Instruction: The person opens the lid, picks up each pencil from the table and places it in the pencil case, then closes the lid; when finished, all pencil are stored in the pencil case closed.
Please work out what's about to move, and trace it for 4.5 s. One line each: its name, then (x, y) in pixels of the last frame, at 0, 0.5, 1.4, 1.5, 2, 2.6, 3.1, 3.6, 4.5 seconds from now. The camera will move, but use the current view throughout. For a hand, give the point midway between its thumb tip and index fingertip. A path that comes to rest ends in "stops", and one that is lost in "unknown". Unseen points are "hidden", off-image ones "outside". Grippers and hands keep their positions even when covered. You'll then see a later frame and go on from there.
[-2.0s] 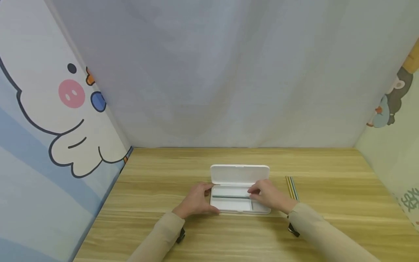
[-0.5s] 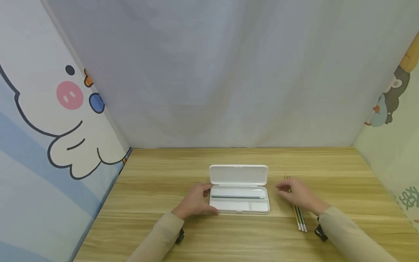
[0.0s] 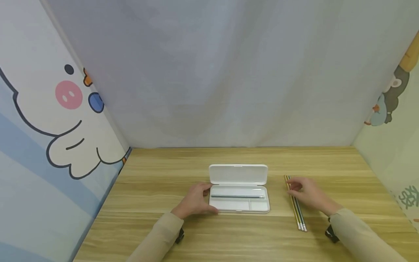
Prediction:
green pencil: (298, 203) (298, 203) (298, 203) (299, 203) (306, 202) (308, 200) (308, 198) (304, 187) (289, 180)
right hand: (279, 184) (286, 188) (288, 193) (289, 193) (296, 193) (298, 195) (297, 191) (294, 181) (279, 172)

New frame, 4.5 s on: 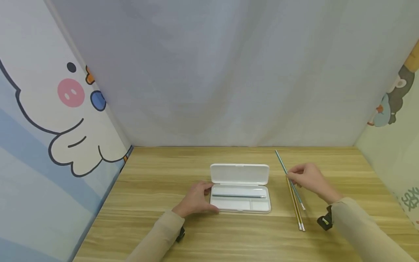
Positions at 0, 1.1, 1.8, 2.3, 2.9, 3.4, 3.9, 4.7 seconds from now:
green pencil: (290, 180) (258, 187) (244, 191) (240, 192) stops
right hand: (281, 172) (249, 184) (238, 188) (233, 189) (232, 190) (232, 190) (232, 190) (246, 188)

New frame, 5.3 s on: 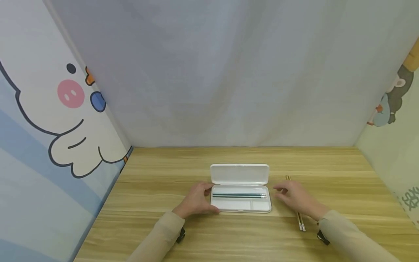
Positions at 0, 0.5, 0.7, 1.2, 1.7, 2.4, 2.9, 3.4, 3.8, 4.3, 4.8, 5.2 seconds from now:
yellow pencil: (297, 203) (297, 203) (297, 203) (297, 203) (297, 203) (302, 203) (304, 202) (302, 193) (295, 184) (280, 179) (263, 184) (255, 187)
right hand: (267, 188) (280, 190) (285, 192) (289, 195) (289, 195) (292, 197) (295, 197) (292, 188) (286, 179) (271, 174) (256, 181) (250, 185)

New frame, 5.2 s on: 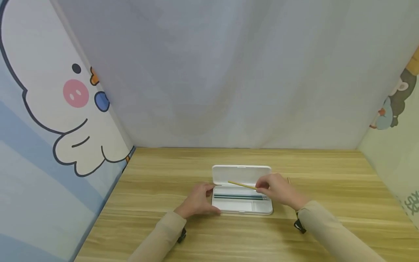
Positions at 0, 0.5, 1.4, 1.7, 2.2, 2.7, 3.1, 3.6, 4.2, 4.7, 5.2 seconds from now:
yellow pencil: (257, 188) (249, 189) (242, 191) stops
right hand: (251, 187) (246, 187) (237, 190) (235, 190) (237, 191) (236, 189) (238, 189) (246, 193) (261, 191) (282, 194) (285, 198)

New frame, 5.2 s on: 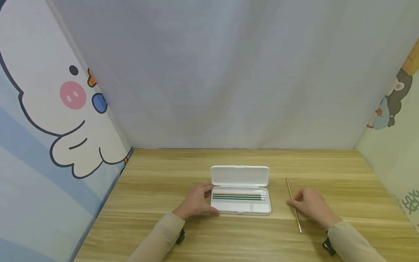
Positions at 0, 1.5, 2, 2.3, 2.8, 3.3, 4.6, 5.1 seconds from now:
yellow pencil: (294, 205) (296, 194) (289, 183) (281, 179) (262, 181) (250, 186) (241, 190) (240, 191)
right hand: (283, 198) (286, 188) (280, 177) (271, 174) (254, 178) (243, 184) (235, 189) (235, 191)

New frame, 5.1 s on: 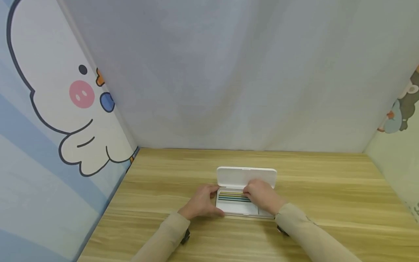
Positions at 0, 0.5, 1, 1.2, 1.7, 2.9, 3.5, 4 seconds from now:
right hand: (240, 192) (242, 193) (241, 192) (240, 191) (241, 192) (249, 188) (264, 187) (271, 175)

